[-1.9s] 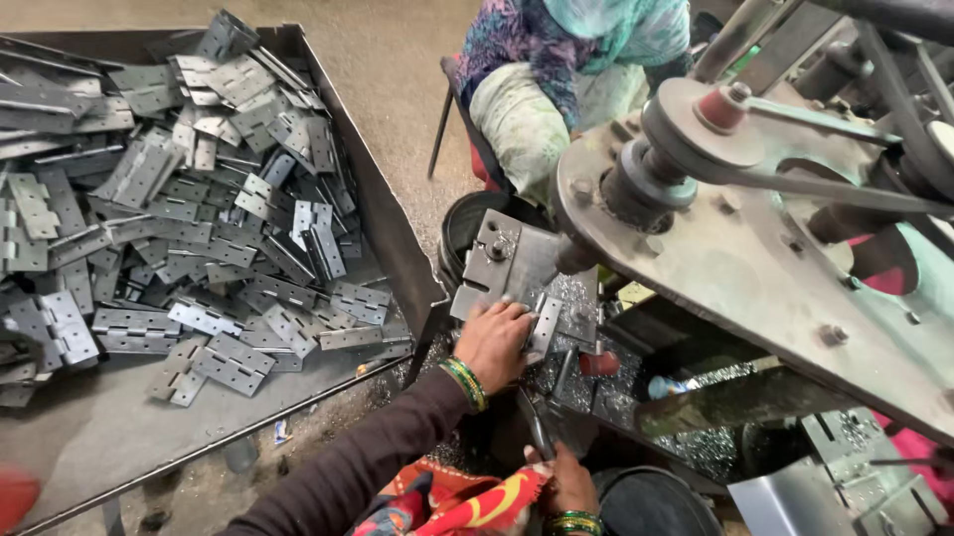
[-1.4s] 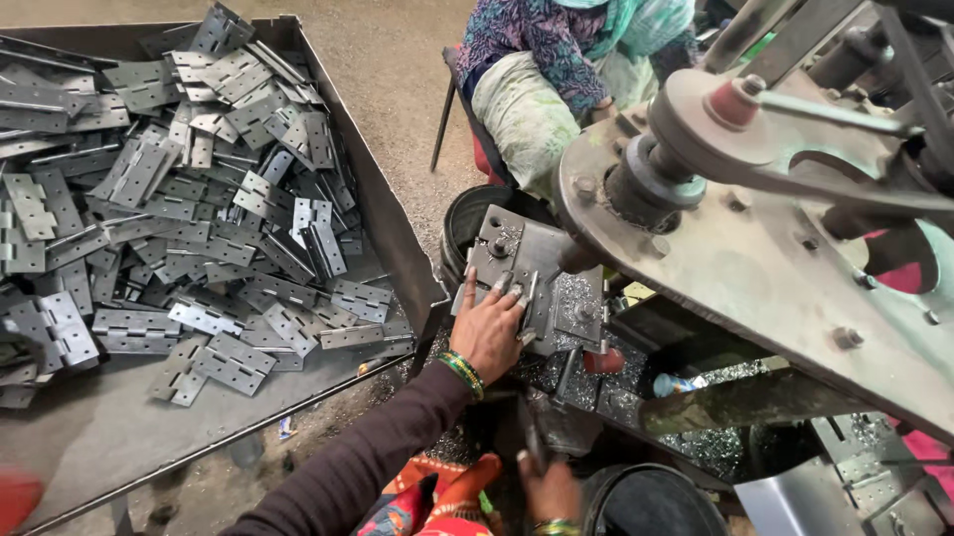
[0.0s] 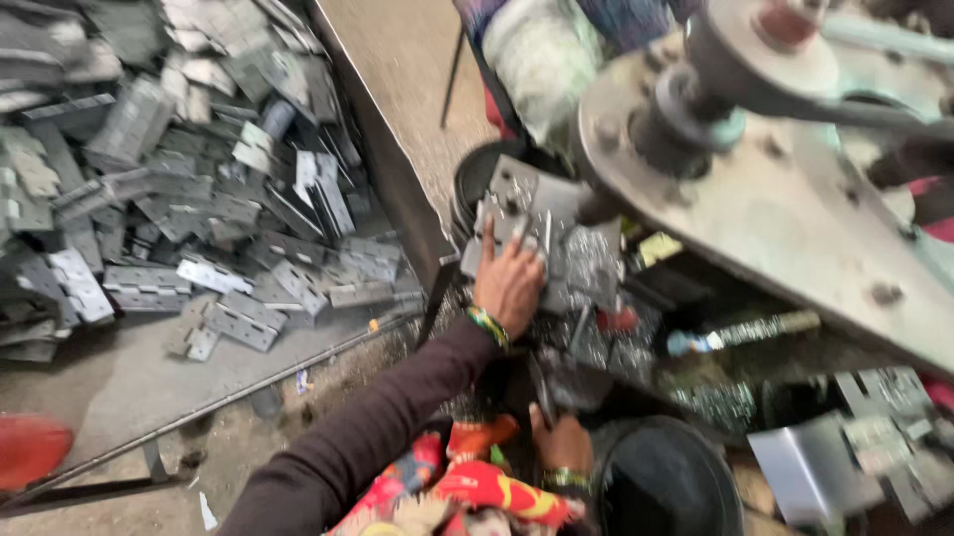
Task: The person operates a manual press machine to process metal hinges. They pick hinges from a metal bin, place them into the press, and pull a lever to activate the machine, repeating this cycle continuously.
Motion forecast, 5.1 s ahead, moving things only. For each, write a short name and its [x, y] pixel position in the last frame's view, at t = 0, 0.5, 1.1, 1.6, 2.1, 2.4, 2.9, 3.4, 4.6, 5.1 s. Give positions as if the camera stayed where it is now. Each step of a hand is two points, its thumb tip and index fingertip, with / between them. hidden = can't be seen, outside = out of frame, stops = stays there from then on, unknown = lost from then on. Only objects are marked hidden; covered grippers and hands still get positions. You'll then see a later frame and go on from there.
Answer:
metal press lever handle: [544, 396] [539, 396] [540, 393] [551, 385] [542, 388] [529, 393] [542, 388] [532, 392] [525, 404] [513, 405]
steel hinge: [543, 253] [540, 252] [536, 247] [534, 229] [534, 224] [531, 225] [530, 209] [522, 212] hidden hidden
left hand: [533, 274]/[535, 267] [529, 274]/[530, 265] [515, 280]/[521, 271] [517, 253]/[521, 247] [521, 250]/[526, 238] [513, 255]/[516, 245] [517, 236]/[518, 235] [505, 252]/[507, 239] [505, 270]/[502, 235] [455, 446]/[488, 439]
right hand: [531, 412]/[557, 436] [530, 408]/[554, 422] [528, 402]/[552, 410] [536, 395]/[557, 400] [526, 401]/[550, 411] [523, 404]/[546, 409] [528, 398]/[545, 405] [514, 410]/[533, 420] [510, 414]/[533, 413] [498, 429]/[520, 421]

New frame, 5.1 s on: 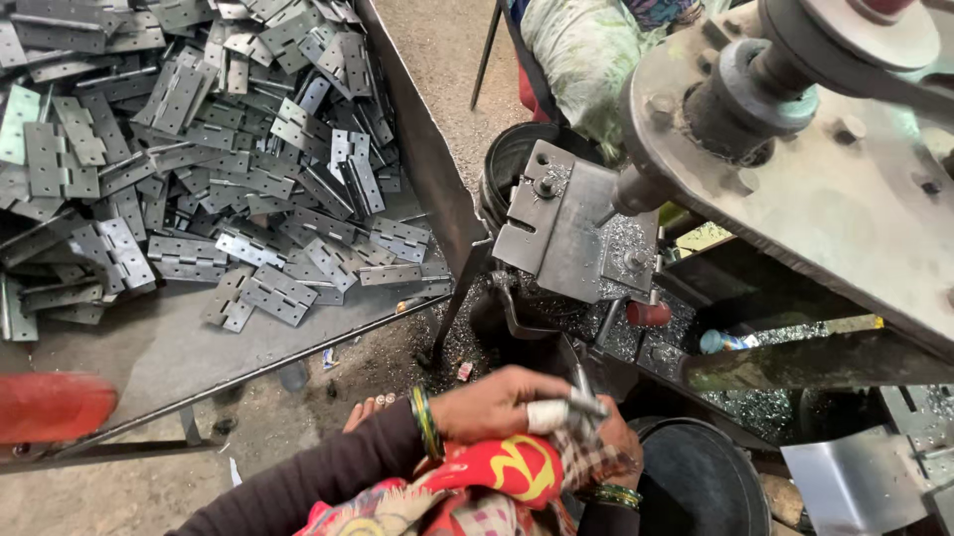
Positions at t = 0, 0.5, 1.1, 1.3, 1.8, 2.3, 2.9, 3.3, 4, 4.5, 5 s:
metal press lever handle: [583, 387] [581, 390] [577, 382] [581, 383] [579, 388] [579, 388] [577, 386] [572, 365] [573, 353] stops
steel hinge: [391, 274] [391, 274] [391, 274] [394, 273] [401, 270] [394, 259] [566, 247] [573, 254] [575, 248] [574, 255] [578, 247]
left hand: [563, 415]/[593, 410] [195, 317]/[188, 289] [345, 274]/[353, 254] [389, 273]/[393, 256] [387, 270]/[382, 248] [379, 256]/[367, 245] [544, 239]/[533, 216] [556, 281]/[562, 224] [578, 274]/[555, 244] [564, 287]/[555, 248] [585, 279]/[558, 244]
right hand: [569, 411]/[589, 404] [567, 403]/[588, 398] [567, 398]/[585, 395] [570, 400]/[589, 398] [566, 405]/[584, 402] [566, 401]/[584, 403] [566, 398]/[585, 397] [558, 382]/[587, 382] [562, 371]/[582, 377] stops

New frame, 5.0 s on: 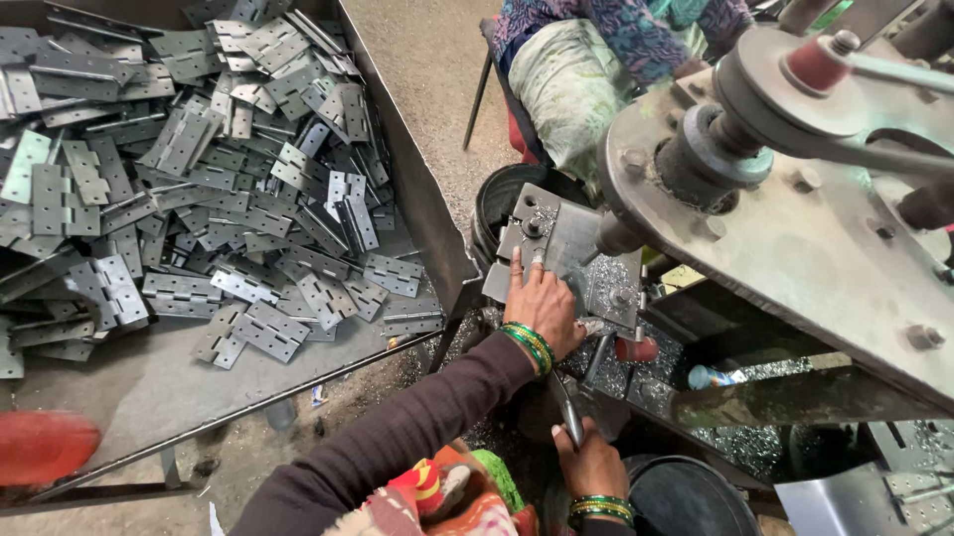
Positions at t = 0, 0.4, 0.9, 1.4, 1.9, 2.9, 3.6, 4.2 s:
steel hinge: [568, 295] [568, 289] [566, 284] [565, 284] [563, 277] [568, 262] [568, 250] [570, 230]
left hand: [579, 335]/[551, 297] [567, 320]/[555, 273] [556, 314]/[558, 272] [549, 314]/[554, 287] [540, 310]/[549, 285] [552, 289]/[554, 276] [554, 273]/[558, 258] [562, 253]/[569, 234]
right hand: [556, 428]/[574, 434] [556, 425]/[576, 430] [551, 429]/[573, 441] [561, 425]/[580, 432] [548, 427]/[570, 446] [539, 426]/[564, 443] stops

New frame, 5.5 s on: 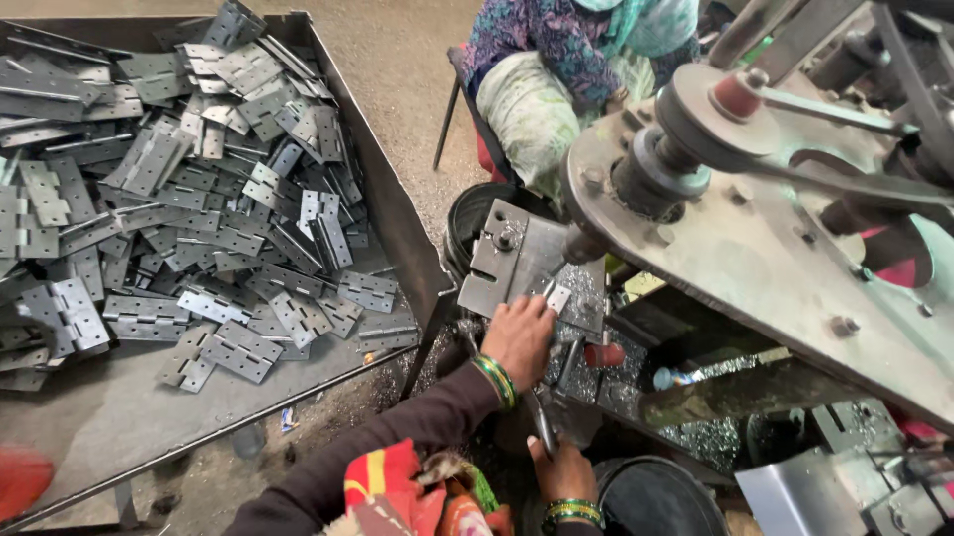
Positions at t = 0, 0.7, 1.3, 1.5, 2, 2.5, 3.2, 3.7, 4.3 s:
steel hinge: [549, 301] [532, 293] [534, 292] [532, 291] [539, 279] [537, 283] [540, 269] stops
left hand: [544, 341]/[547, 312] [530, 328]/[530, 285] [532, 335]/[527, 292] [529, 332]/[523, 295] [526, 312]/[529, 290] [517, 318]/[522, 301] [522, 300]/[526, 291] stops

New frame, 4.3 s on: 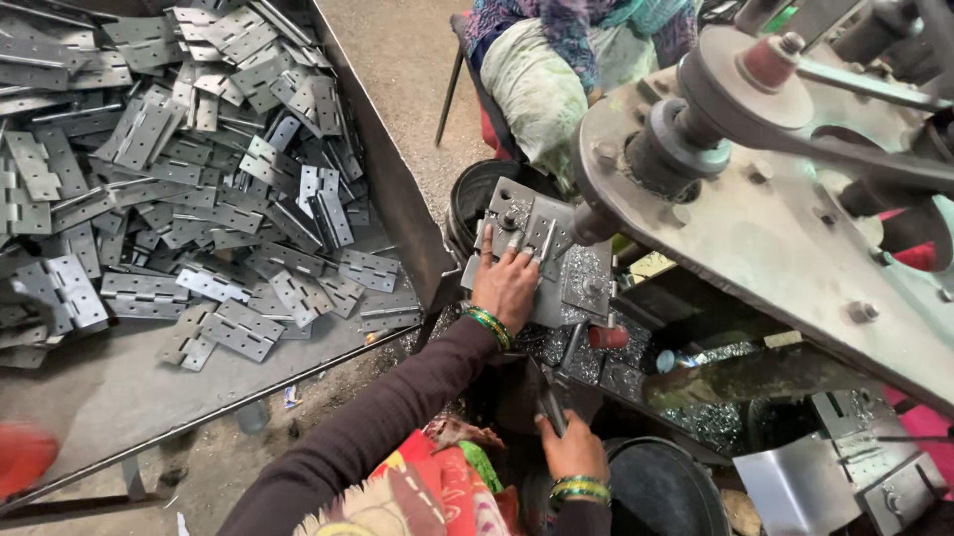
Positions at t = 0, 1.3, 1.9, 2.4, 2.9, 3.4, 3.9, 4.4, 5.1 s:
metal press lever handle: [552, 405] [550, 407] [531, 412] [528, 411] [546, 410] stops
steel hinge: [301, 296] [301, 296] [301, 296] [301, 296] [301, 296] [301, 296] [309, 299] [317, 302] [331, 301]
left hand: [526, 281]/[529, 269] [530, 260]/[533, 257] [531, 272]/[534, 258] [527, 283]/[535, 264] [530, 297]/[536, 268] [348, 325]/[337, 298] [309, 290]/[255, 271] [300, 307]/[284, 296] [320, 326]/[313, 298]
right hand: [541, 420]/[561, 424] [538, 417]/[557, 422] [523, 424]/[548, 439] [515, 418]/[543, 440] [539, 428]/[555, 434] [525, 412]/[532, 412] [524, 414]/[538, 415] [529, 421]/[545, 429] [526, 425]/[544, 432]

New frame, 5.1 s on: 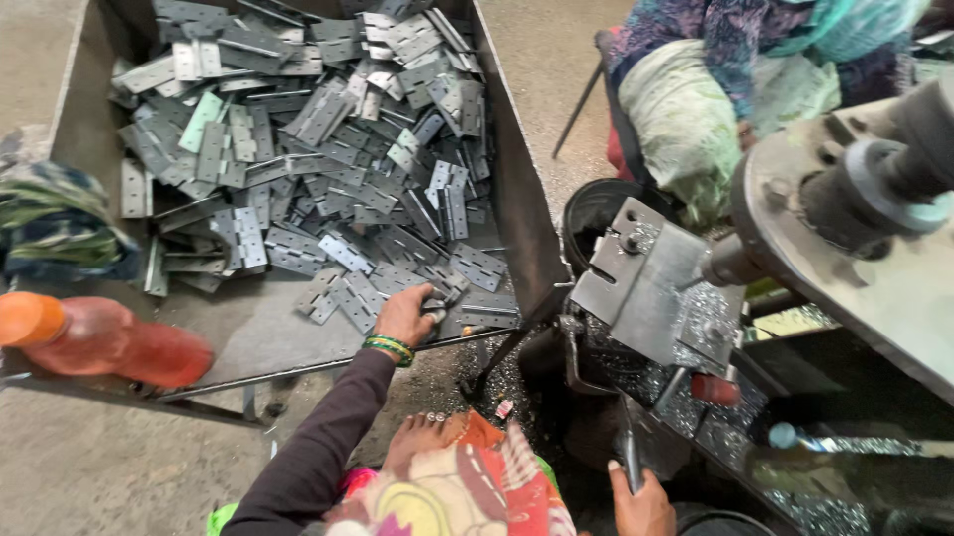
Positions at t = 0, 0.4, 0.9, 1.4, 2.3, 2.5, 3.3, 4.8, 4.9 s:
metal press lever handle: [630, 451] [630, 453] [632, 456] [630, 454] [609, 442] [625, 445] [612, 433] stops
steel hinge: [443, 292] [445, 291] [473, 280] [651, 324] [623, 299] [627, 304] [623, 303] [640, 308] [642, 308]
left hand: [433, 313]/[432, 286] [435, 304]/[439, 279] [464, 293]/[470, 267] [651, 371]/[671, 327] [610, 334]/[634, 313] [620, 344]/[635, 308] [610, 347]/[626, 307] [627, 342]/[641, 308] [630, 341]/[645, 307]
right hand: [613, 464]/[630, 478] [614, 464]/[630, 480] [614, 463]/[627, 478] [614, 467]/[628, 480] [598, 458]/[616, 478] [615, 463]/[634, 473] [603, 453]/[620, 464] stops

